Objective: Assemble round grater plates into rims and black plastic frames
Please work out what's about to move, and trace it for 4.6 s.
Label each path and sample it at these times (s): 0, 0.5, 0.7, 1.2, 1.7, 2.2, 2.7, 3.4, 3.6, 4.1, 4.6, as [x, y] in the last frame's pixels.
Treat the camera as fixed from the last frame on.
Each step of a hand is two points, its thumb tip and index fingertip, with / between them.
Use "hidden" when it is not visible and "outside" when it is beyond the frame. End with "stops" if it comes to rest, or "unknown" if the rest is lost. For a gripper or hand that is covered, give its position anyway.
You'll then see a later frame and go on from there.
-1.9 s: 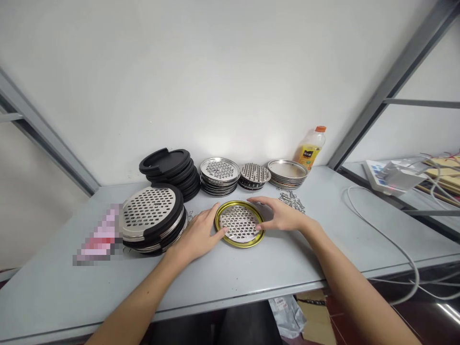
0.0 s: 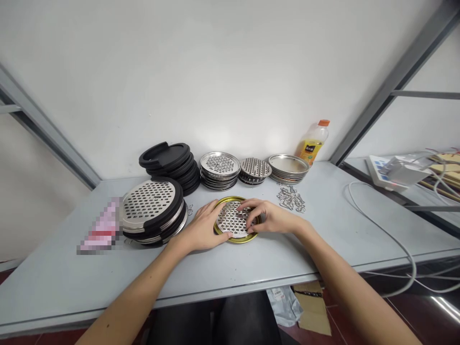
left hand: [230, 235]/[227, 203] [239, 241]/[229, 200] [238, 240]/[229, 200] [234, 241]/[215, 194] [232, 234]/[218, 194] [235, 236]/[229, 196] [235, 236]/[230, 197] [226, 228]/[221, 198] [227, 228]/[223, 197] [231, 234]/[229, 202] [231, 234]/[221, 200]
right hand: [248, 233]/[246, 231] [247, 230]/[246, 233] [246, 230]/[246, 234] [247, 229]/[246, 232] [252, 219]/[243, 199] [250, 232]/[239, 197] [245, 221]/[237, 206] [247, 203]/[238, 198] [249, 200]/[241, 199] [247, 204]/[240, 202] [251, 197]/[246, 199]

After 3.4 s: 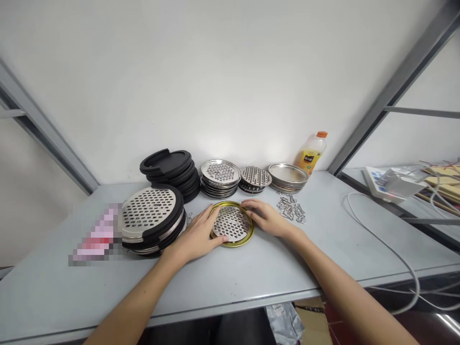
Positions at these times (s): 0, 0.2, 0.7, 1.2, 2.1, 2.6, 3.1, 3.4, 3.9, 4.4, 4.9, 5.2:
small metal clip: hidden hidden hidden hidden hidden hidden [275, 201] [268, 194] [233, 205] stops
left hand: [226, 237]/[221, 206] [227, 238]/[224, 205] [231, 245]/[229, 211] [232, 245]/[221, 208] [240, 239]/[229, 210] [232, 231]/[226, 210] [229, 231]/[227, 212] [228, 230]/[226, 213] [232, 235]/[223, 208] [233, 236]/[225, 209] stops
right hand: [248, 212]/[238, 207] [249, 209]/[241, 208] [248, 213]/[241, 211] [251, 206]/[246, 208] [278, 199]/[278, 200] [283, 201]/[275, 197] [276, 201]/[276, 202] [271, 190]/[272, 191] [236, 205]/[234, 208] [238, 206]/[234, 208] stops

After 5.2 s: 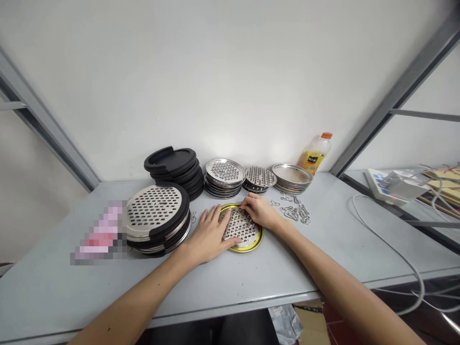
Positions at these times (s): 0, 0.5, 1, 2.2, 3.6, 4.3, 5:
small metal clip: [240, 206] [241, 206] [252, 196] hidden hidden hidden hidden
left hand: [240, 240]/[232, 211] [240, 240]/[231, 210] [240, 239]/[227, 209] [237, 250]/[227, 201] [239, 257]/[231, 214] [240, 258]/[229, 222] [243, 262]/[233, 206]
right hand: [243, 206]/[242, 210] [244, 205]/[243, 209] [255, 198]/[252, 199] [244, 201]/[244, 203] [240, 216]/[239, 209] [239, 216]/[236, 211] [244, 212]/[239, 215]

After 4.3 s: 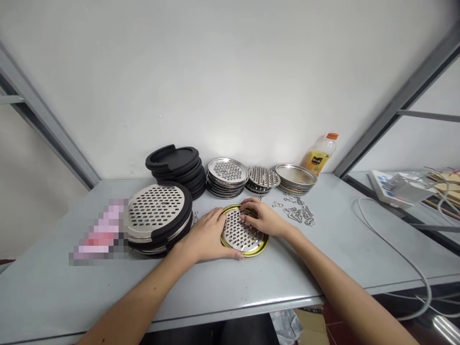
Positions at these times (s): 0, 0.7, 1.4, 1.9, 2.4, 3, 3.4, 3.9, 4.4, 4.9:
left hand: [243, 260]/[232, 222] [247, 264]/[236, 207] [246, 263]/[237, 208] stops
right hand: [242, 217]/[239, 211] [247, 213]/[242, 216] [245, 218]/[241, 217] [245, 217]/[241, 216] [245, 217]/[241, 215] [244, 221]/[239, 214] [244, 220]/[239, 214] [242, 230]/[239, 211] [242, 238]/[238, 210] [243, 222]/[238, 210]

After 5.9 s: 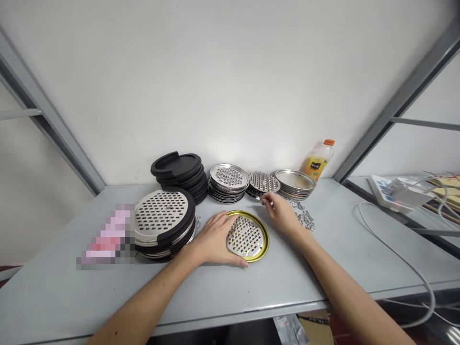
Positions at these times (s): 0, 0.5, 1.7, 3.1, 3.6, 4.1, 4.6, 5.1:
small metal clip: [261, 199] [243, 212] [243, 212] hidden hidden hidden hidden hidden
right hand: [263, 201]/[260, 201] [247, 213]/[241, 214] [248, 214]/[242, 218] [247, 215]/[242, 209] [241, 225]/[236, 218] [243, 221]/[239, 222] stops

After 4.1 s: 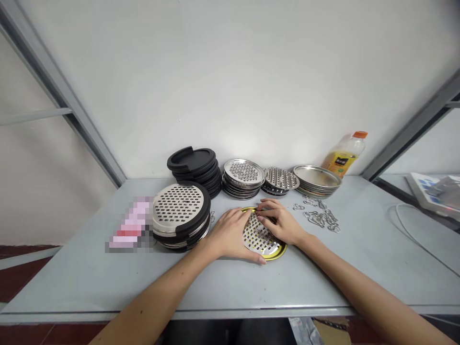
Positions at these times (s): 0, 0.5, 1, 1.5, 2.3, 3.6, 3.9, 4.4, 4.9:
gold metal rim: [262, 233] [262, 233] [262, 233] [262, 233] [263, 234] [258, 231] [254, 232] [247, 228] [247, 227]
round perforated grater plate: [261, 234] [261, 234] [262, 234] [261, 234] [261, 235] [257, 232] [254, 233] [248, 228] [247, 228]
left hand: [263, 263]/[256, 211] [262, 264]/[257, 213] [262, 263]/[258, 213] [261, 262]/[256, 212] [261, 262]/[251, 207] [262, 260]/[254, 206] [265, 272]/[254, 211] [262, 258]/[252, 209] [262, 257]/[248, 210]
right hand: [259, 217]/[254, 217] [259, 215]/[255, 216] [260, 213]/[256, 217] [259, 215]/[255, 219] [262, 219]/[255, 219] [269, 214]/[265, 218] [269, 214]/[263, 215] [267, 218]/[261, 218] [267, 219]/[258, 220]

